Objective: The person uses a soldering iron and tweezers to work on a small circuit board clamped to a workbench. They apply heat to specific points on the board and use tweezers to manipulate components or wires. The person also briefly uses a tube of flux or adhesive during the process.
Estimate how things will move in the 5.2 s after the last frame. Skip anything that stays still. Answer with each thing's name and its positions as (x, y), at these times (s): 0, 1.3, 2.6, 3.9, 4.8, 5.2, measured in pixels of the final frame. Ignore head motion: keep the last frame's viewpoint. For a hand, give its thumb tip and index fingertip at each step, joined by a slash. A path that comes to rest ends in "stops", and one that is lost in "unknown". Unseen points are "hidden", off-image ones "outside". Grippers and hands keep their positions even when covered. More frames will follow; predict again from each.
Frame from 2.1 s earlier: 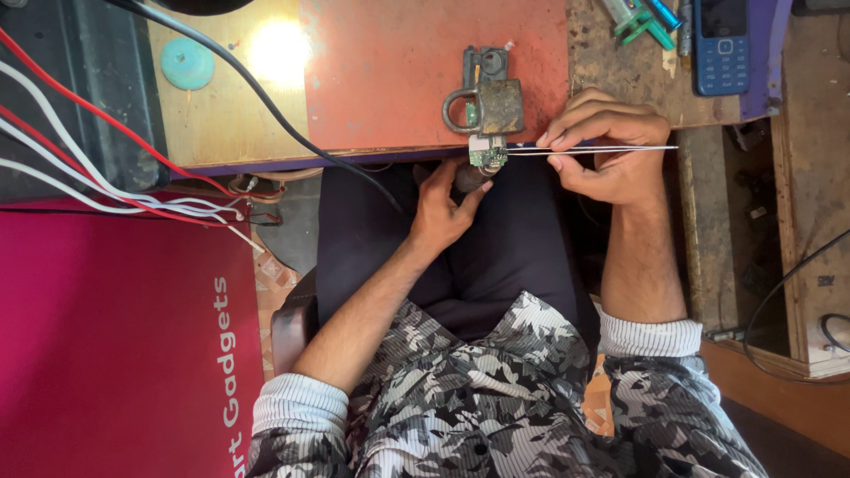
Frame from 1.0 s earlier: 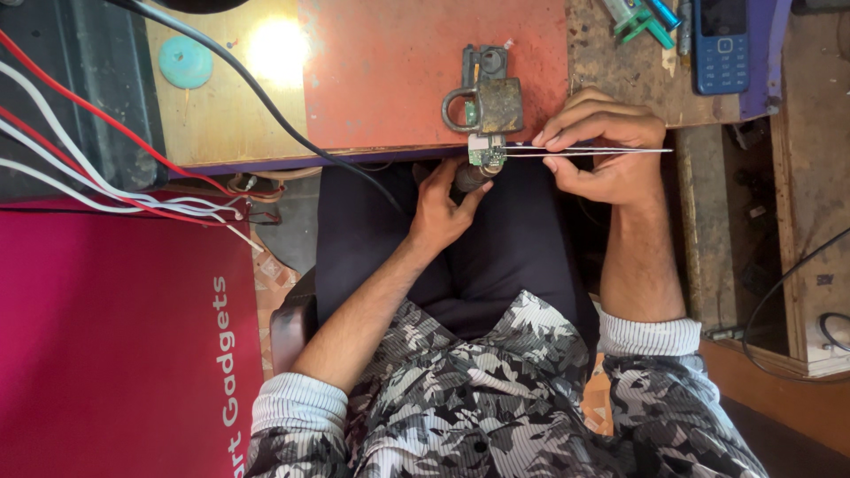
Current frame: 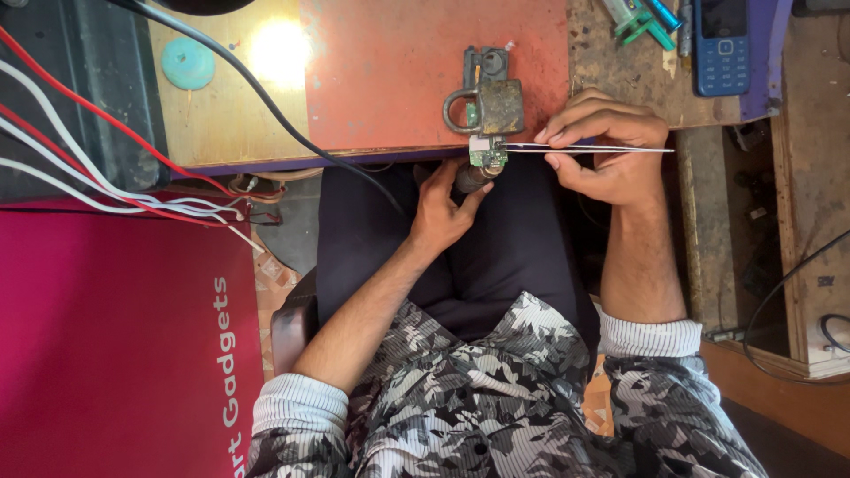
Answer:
metal tweezers: (587, 149) (591, 144) (642, 106) (622, 122) stops
right hand: (545, 154)/(557, 139) (548, 150)/(561, 137) (597, 99)/(610, 86) (581, 126)/(597, 109) (576, 130)/(589, 116) (577, 125)/(591, 108)

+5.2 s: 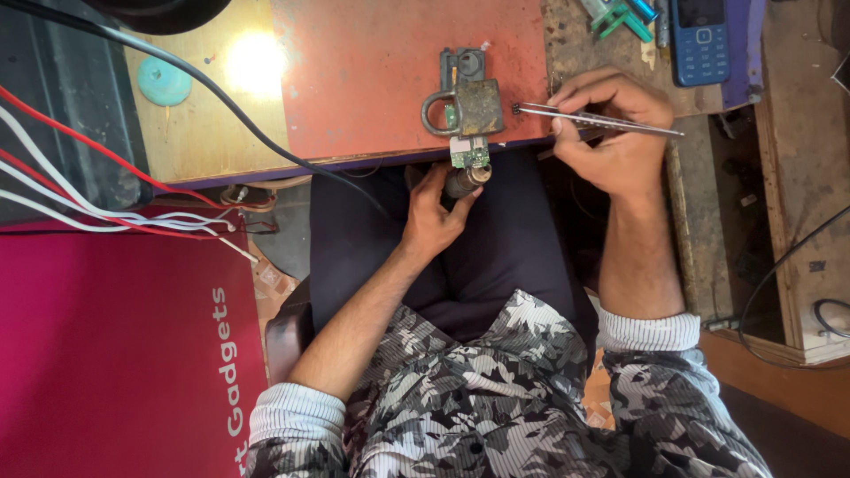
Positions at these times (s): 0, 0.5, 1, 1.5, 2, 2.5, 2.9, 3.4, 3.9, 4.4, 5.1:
metal tweezers: (600, 121) (602, 129) (595, 139) (593, 140) (595, 140) (594, 142) (593, 144) (585, 145) (598, 132) (572, 163) (564, 165)
right hand: (556, 122)/(568, 105) (555, 128)/(568, 113) (548, 129)/(562, 116) (549, 131)/(564, 118) (550, 131)/(564, 117) (549, 132)/(564, 119) (548, 134)/(563, 120) (539, 134)/(553, 121) (551, 126)/(566, 112) (528, 163)/(559, 134) (519, 168)/(545, 135)

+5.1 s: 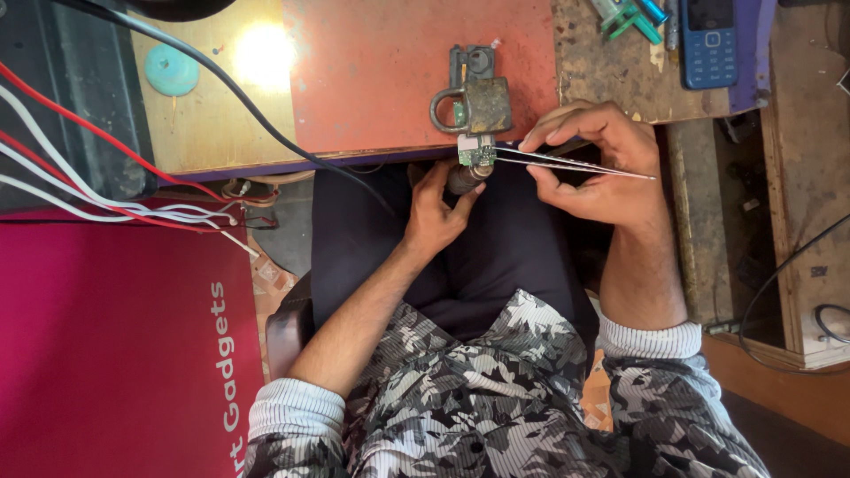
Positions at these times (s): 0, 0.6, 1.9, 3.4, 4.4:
metal tweezers: (574, 165) (586, 147) (575, 147) stops
right hand: (528, 167)/(557, 134) (538, 149)/(553, 136) (528, 152)/(539, 141) stops

